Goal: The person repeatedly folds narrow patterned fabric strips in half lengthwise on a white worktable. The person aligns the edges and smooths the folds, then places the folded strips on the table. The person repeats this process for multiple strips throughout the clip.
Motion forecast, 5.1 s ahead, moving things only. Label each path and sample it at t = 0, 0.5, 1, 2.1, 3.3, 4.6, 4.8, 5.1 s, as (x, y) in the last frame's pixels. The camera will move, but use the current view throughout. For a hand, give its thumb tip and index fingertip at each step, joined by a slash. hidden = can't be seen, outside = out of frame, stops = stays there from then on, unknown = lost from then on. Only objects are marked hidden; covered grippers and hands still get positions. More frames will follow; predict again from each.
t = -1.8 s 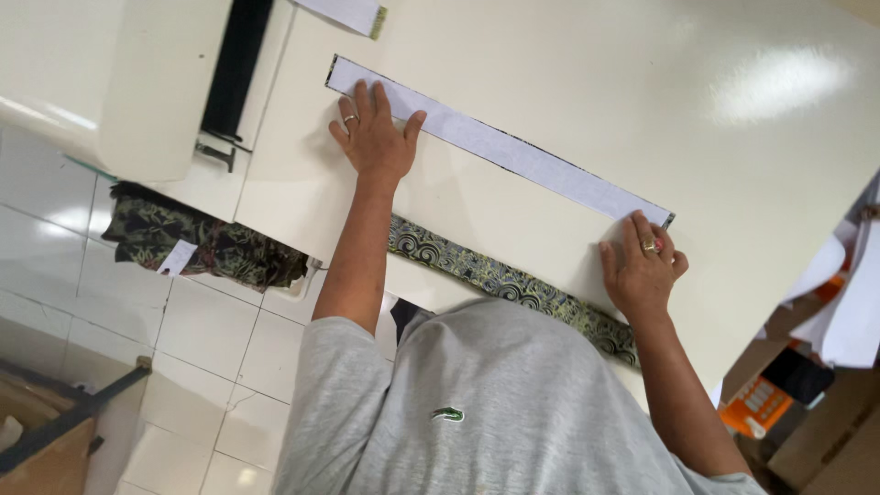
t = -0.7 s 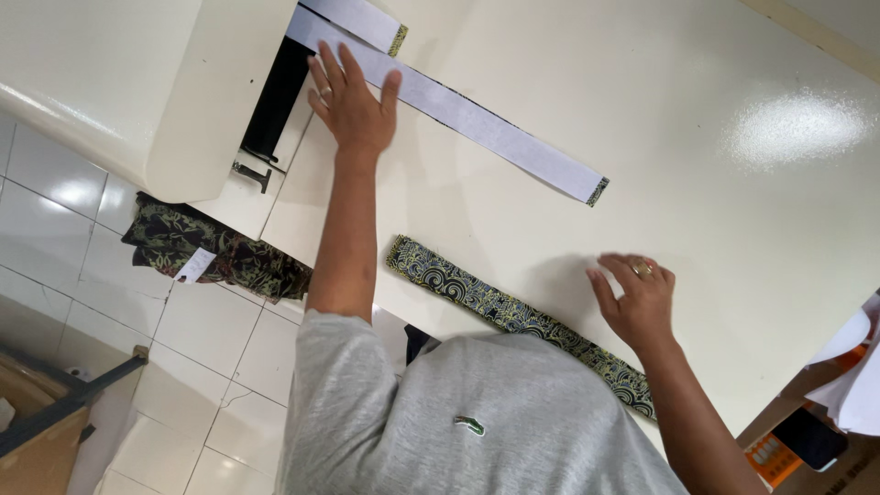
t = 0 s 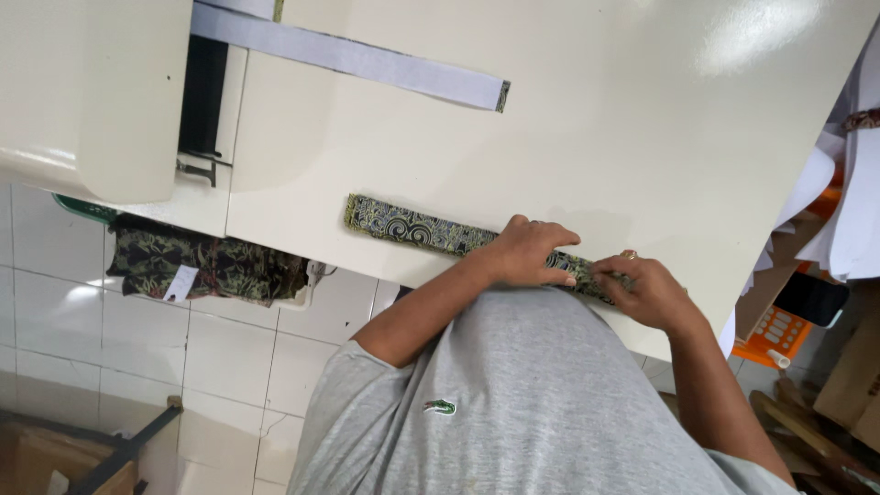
black and yellow patterned fabric strip: (509, 254) (537, 221) (539, 180) stops
white interfacing strip: hidden hidden hidden (766, 294) (549, 224) (560, 180) stops
left hand: (570, 284)/(572, 246) (400, 194)/(393, 189) (414, 170)/(385, 136) (432, 204)/(397, 170) (370, 178)/(364, 168) (388, 142)/(379, 143) (384, 144)/(377, 147) (383, 140)/(382, 136)
right hand: (602, 281)/(594, 271) (694, 258)/(698, 248) (688, 237)/(706, 222) (751, 274)/(756, 275) (704, 264)/(705, 251) (706, 225)/(720, 225) (709, 221)/(725, 221) (706, 224)/(727, 220)

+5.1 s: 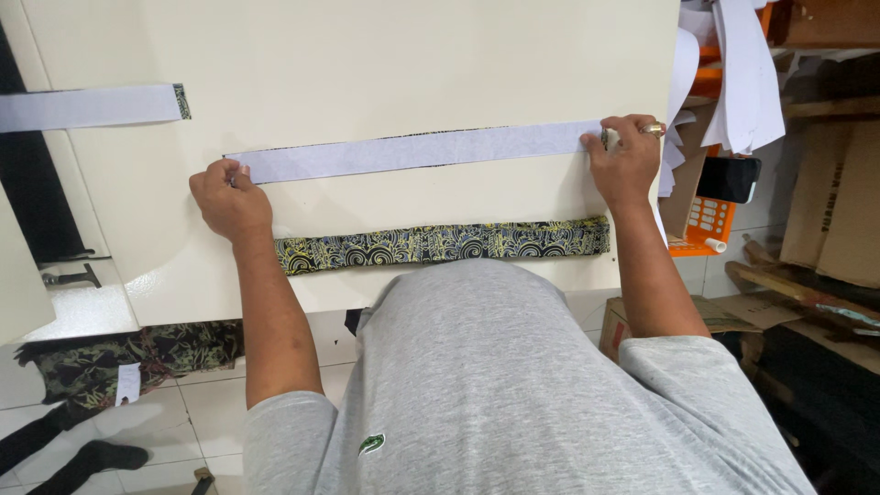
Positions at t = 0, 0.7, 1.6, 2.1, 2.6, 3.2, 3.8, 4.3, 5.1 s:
black and yellow patterned fabric strip: (417, 148) (278, 166) (52, 176) (280, 146) stops
white interfacing strip: (417, 151) (253, 177) (84, 169) (126, 152) stops
black and yellow patterned fabric strip: (437, 243) (437, 243) (437, 243) (449, 243) (470, 239) (468, 234) (442, 155) (442, 155) (449, 146)
black and yellow patterned fabric strip: hidden hidden hidden hidden hidden hidden (397, 235) (400, 231) (428, 245)
left hand: (243, 172)/(238, 169) (199, 172)/(131, 189) (40, 138)/outside (381, 210)/(346, 177) (397, 273)/(391, 266) (357, 276)/(349, 270) (353, 239)/(322, 236) (340, 236)/(329, 242) (350, 210)/(298, 174)
right hand: (588, 138)/(603, 127) (471, 169)/(470, 146) (371, 184)/(363, 159) (483, 249)/(478, 235) (548, 218)/(540, 217) (577, 217)/(566, 196) (525, 239)/(545, 238) (512, 260)/(541, 255) (587, 178)/(608, 160)

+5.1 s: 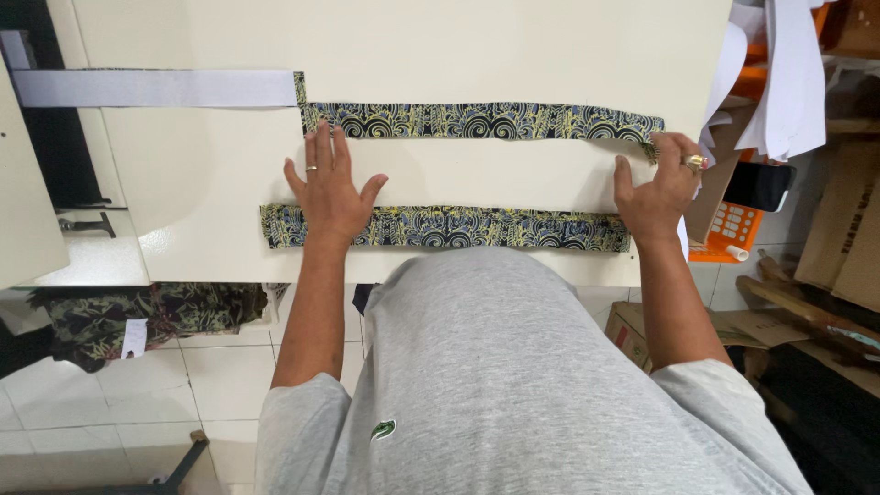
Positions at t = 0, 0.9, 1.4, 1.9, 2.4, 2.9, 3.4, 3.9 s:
white interfacing strip: hidden hidden (708, 166) (746, 97) (551, 221) (479, 160) (489, 130) (487, 129)
left hand: (379, 177)/(331, 136) (376, 162)/(332, 130) (381, 162)/(338, 133) (380, 168)/(338, 134) (565, 243)/(562, 180) (315, 174)/(303, 165) (307, 126)/(289, 123) (300, 133)/(283, 133)
right hand: (627, 164)/(652, 146) (658, 135)/(681, 151) (708, 111)/(722, 111) (754, 106)/(750, 109) (595, 226)/(590, 210) (643, 160)/(645, 154) (644, 129)/(655, 129) (640, 127)/(655, 125)

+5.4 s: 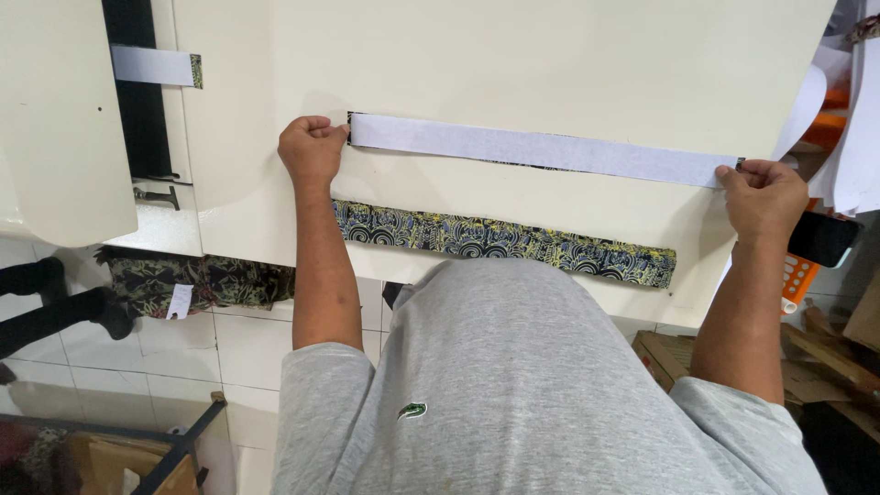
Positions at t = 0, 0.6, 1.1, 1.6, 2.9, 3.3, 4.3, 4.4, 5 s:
black and yellow patterned fabric strip: (543, 155) (538, 141) (407, 33) outside outside outside hidden hidden hidden
white interfacing strip: (543, 150) (538, 140) (404, 30) outside outside outside hidden hidden hidden
black and yellow patterned fabric strip: (502, 241) (502, 241) (502, 241) (502, 241) (472, 207) (527, 236) (473, 162) (472, 162) (447, 120)
yellow and black patterned fabric strip: hidden hidden hidden hidden hidden hidden (436, 175) (436, 177) (397, 171)
left hand: (343, 129)/(326, 126) (462, 161)/(416, 122) (349, 33)/(286, 7) outside (502, 202)/(488, 170) (459, 237)/(446, 223) (352, 167)/(346, 156) (344, 165)/(333, 151) (300, 121)/(287, 133)
right hand: (724, 172)/(740, 170) (710, 191)/(719, 176) (570, 117)/(601, 75) (454, 42)/(472, 3) (541, 225)/(537, 215) (614, 223)/(608, 224) (592, 148)/(601, 134) (594, 146)/(603, 132) (597, 107)/(605, 96)

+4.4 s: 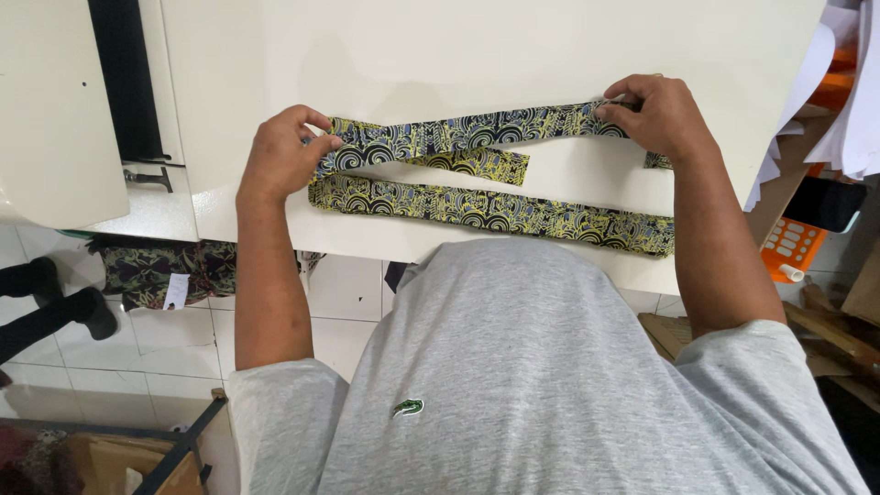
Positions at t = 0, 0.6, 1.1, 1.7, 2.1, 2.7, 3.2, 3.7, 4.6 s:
black and yellow patterned fabric strip: (474, 131) (446, 90) (452, 66) (452, 66) (452, 66) (458, 57) (473, 58) stops
yellow and black patterned fabric strip: (433, 157) (392, 152) (406, 155) (483, 207) (496, 208) stops
white interfacing strip: hidden hidden hidden hidden hidden hidden hidden (774, 164) (614, 190)
left hand: (336, 143)/(323, 127) (287, 97)/(274, 110) (296, 122)/(242, 110) (321, 183)/(307, 185) (326, 164)/(295, 147) (373, 96)/(317, 66) (365, 100)/(310, 73) (392, 115)/(348, 79) (571, 190)/(553, 169)
right hand: (601, 115)/(610, 100) (603, 72)/(611, 60) (507, 172)/(522, 167) (667, 227)/(677, 218) (741, 184)/(748, 186) (657, 55)/(689, 48) (798, 79)/(806, 80) (767, 146)/(771, 151) (659, 209)/(648, 173)

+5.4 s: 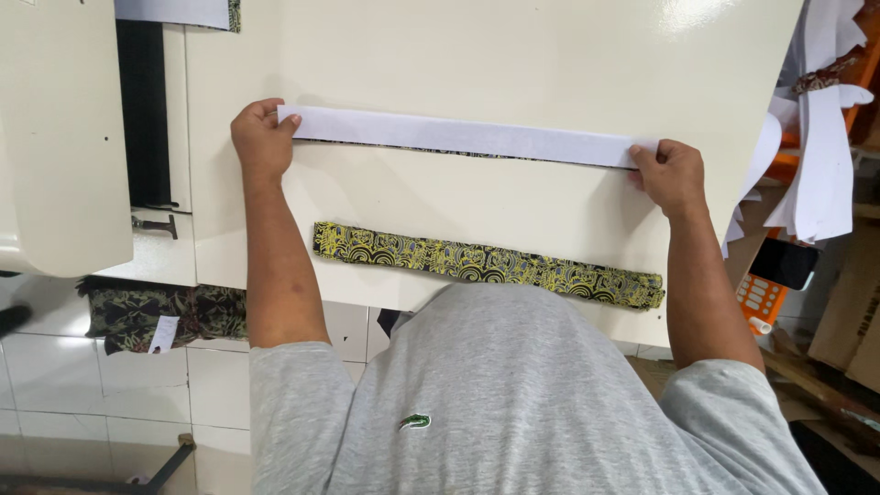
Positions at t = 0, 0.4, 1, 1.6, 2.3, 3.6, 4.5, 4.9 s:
black and yellow patterned fabric strip: (461, 146) (461, 146) (461, 146) (461, 146) (457, 132) (215, 26) (286, 75) (286, 75)
yellow and black patterned fabric strip: (487, 264) (487, 264) (487, 264) (487, 264) (487, 264) (487, 264) (388, 252) (391, 294)
white interfacing strip: (465, 136) (466, 128) (460, 129) (475, 128) (453, 130) (195, 19) (286, 75) (286, 75)
left hand: (297, 115)/(282, 101) (300, 119)/(280, 116) (292, 113)/(275, 116) (291, 114)/(272, 115) (300, 122)/(294, 111) (154, 4)/(86, 18) (487, 268)/(485, 231) (357, 248)/(348, 238)
right hand: (635, 148)/(636, 159) (633, 147)/(638, 162) (629, 148)/(639, 158) (638, 153)/(655, 150) (636, 164)/(624, 154) (432, 113)/(437, 75) (502, 244)/(498, 239) (592, 260)/(592, 259)

